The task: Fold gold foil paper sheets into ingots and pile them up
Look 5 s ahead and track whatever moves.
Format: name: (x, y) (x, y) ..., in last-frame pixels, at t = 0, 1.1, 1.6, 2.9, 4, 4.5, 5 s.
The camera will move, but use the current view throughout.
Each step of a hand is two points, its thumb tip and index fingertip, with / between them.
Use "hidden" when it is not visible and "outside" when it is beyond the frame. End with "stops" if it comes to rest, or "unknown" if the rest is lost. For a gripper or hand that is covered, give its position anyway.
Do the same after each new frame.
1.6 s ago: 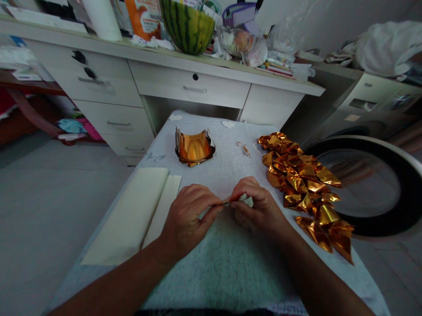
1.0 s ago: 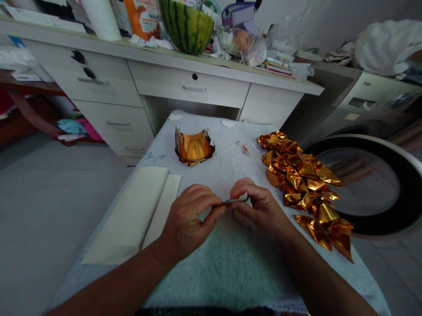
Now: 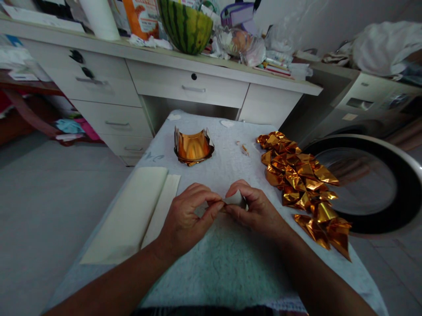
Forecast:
gold foil sheet with white backing: (223, 201) (221, 193) (213, 194) (216, 193) (222, 192) stops
left hand: (220, 203)/(222, 206) (208, 196)/(206, 200) (205, 194)/(205, 186) (206, 205)/(213, 201) (212, 203)/(216, 198) (212, 203)/(215, 201) (213, 208)/(221, 208)
right hand: (226, 209)/(228, 206) (235, 193)/(235, 176) (221, 203)/(213, 204) (217, 200)/(225, 177) (237, 199)/(242, 171) (248, 197)/(242, 174) (242, 190)/(240, 190)

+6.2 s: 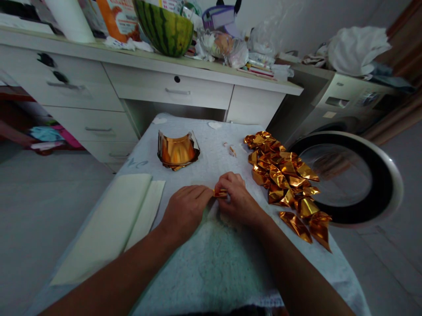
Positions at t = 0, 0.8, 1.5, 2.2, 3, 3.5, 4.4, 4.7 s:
gold foil sheet with white backing: (216, 192) (209, 191) (207, 194) stops
left hand: (206, 197)/(213, 198) (201, 196)/(207, 195) (202, 207)/(206, 211) (203, 201)/(200, 210) (203, 201)/(199, 208) (199, 203)/(196, 203) stops
right hand: (223, 198)/(216, 194) (218, 202)/(212, 200) (212, 211)/(213, 211) (211, 203)/(214, 208) (212, 203)/(215, 207) (214, 204)/(208, 204) (205, 204)/(213, 196) (212, 205)/(217, 194)

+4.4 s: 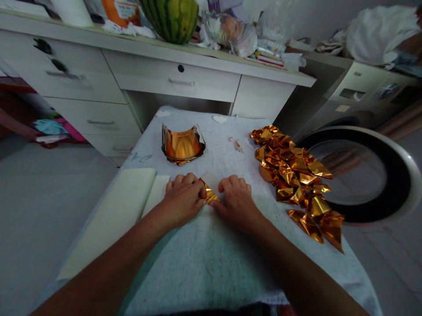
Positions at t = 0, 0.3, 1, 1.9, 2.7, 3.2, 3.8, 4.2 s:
gold foil sheet with white backing: (211, 191) (211, 192) (212, 191) (214, 187) (216, 177) (219, 182) (213, 202) (216, 202)
left hand: (202, 199)/(203, 198) (202, 199)/(203, 199) (203, 198)/(203, 198) (207, 199)/(210, 160) (215, 184)/(217, 175) (212, 186)/(205, 165) (208, 186)/(216, 183) (213, 197)/(222, 195)
right hand: (211, 200)/(219, 192) (218, 201)/(224, 191) (227, 201)/(226, 190) (220, 200)/(220, 171) (227, 181)/(223, 179) (228, 179)/(231, 176) (219, 193)/(223, 186) (223, 193)/(219, 186)

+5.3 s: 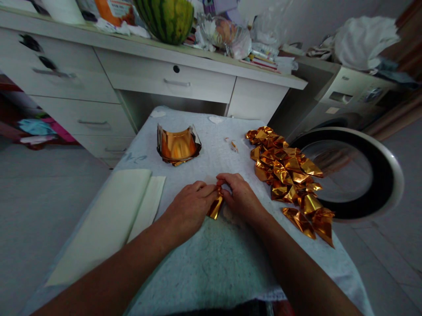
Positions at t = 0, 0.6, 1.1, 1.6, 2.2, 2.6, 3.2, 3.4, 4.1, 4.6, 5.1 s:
gold foil sheet with white backing: (215, 201) (216, 201) (216, 201) (216, 200) (216, 195) (215, 195) (214, 194) stops
left hand: (212, 203)/(221, 197) (214, 204)/(222, 198) (213, 204)/(222, 197) (211, 203)/(220, 198) (210, 199)/(220, 193) (208, 199)/(213, 202) (203, 210)/(212, 208) (211, 214)/(211, 207) (209, 206)/(211, 206) (211, 208)/(211, 210) (210, 211)/(209, 208)
right hand: (225, 190)/(215, 179) (222, 189)/(218, 187) (224, 190)/(218, 185) (226, 196)/(221, 187) (225, 207)/(219, 200) (223, 211)/(216, 207) (220, 210)/(218, 207) (220, 207)/(219, 207) (223, 203)/(219, 205) (218, 203)/(216, 208) (219, 199)/(219, 203)

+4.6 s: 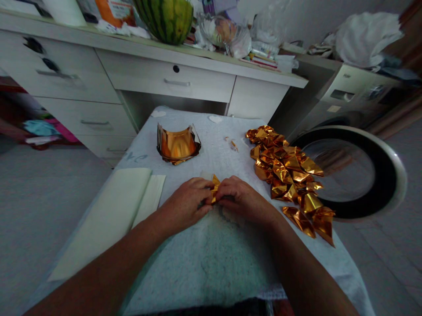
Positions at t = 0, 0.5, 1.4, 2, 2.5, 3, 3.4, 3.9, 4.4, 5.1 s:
left hand: (210, 206)/(210, 208) (209, 209)/(209, 206) (212, 203)/(209, 205) (211, 197)/(216, 190) (208, 199)/(214, 195) (208, 198)/(213, 197) (213, 199)/(213, 199) (211, 200)/(215, 194) (210, 197)/(214, 195) (210, 199)/(214, 197)
right hand: (218, 201)/(215, 206) (218, 197)/(219, 201) (218, 195)/(218, 197) stops

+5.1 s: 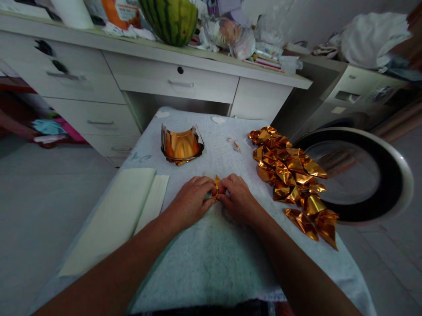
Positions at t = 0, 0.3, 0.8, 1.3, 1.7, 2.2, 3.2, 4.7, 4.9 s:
gold foil sheet with white backing: (216, 190) (216, 190) (217, 189) (217, 189) (218, 188) (218, 189) (217, 189) (215, 178) (215, 178)
left hand: (213, 200)/(216, 198) (210, 201)/(215, 198) (212, 200)/(215, 198) (210, 202)/(215, 198) (209, 202)/(214, 198) (209, 201)/(215, 198) (207, 205)/(216, 198) (206, 180)/(192, 154) (207, 180)/(192, 153)
right hand: (221, 195)/(220, 195) (220, 196)/(219, 195) (216, 197)/(220, 188) (224, 194)/(228, 176) (223, 192)/(230, 178) (216, 195)/(229, 177) (224, 193)/(227, 180) (223, 184)/(226, 178) (225, 179)/(227, 179)

